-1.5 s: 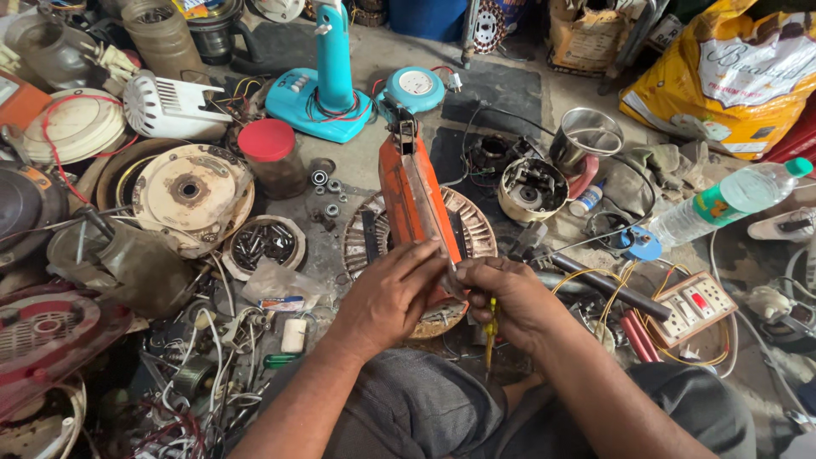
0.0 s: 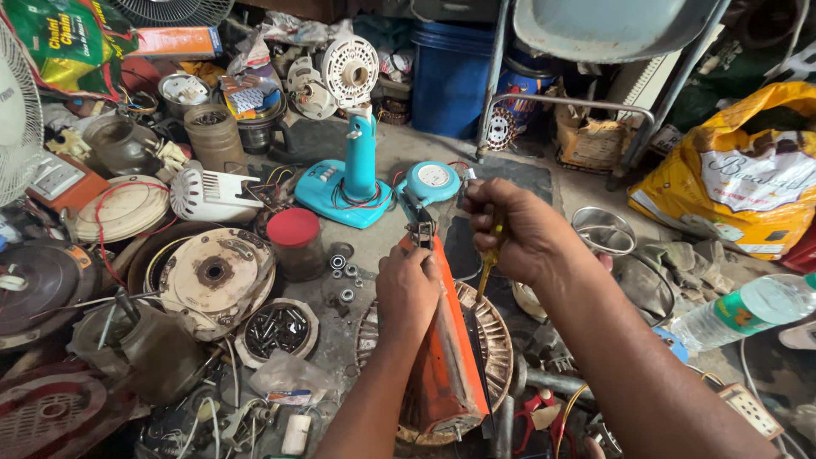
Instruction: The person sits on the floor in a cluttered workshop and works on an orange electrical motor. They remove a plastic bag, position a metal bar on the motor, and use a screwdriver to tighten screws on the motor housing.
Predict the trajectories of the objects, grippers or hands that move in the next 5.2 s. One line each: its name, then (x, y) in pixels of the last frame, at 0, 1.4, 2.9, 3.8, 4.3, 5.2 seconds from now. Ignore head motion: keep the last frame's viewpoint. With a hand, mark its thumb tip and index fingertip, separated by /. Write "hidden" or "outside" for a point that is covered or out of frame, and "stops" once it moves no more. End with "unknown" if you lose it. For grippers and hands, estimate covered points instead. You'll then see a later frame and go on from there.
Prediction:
yellow-handled screwdriver: (488, 259) (521, 410) outside outside outside outside
left hand: (433, 259)/(428, 254) (424, 341)/(437, 318) (456, 394)/(470, 374) (457, 397)/(469, 376) (461, 404)/(470, 385) (454, 399)/(465, 377)
right hand: (478, 189)/(481, 193) (494, 342)/(490, 339) (488, 388)/(484, 395) (482, 393)/(482, 400) (484, 400)/(487, 407) (471, 389)/(470, 399)

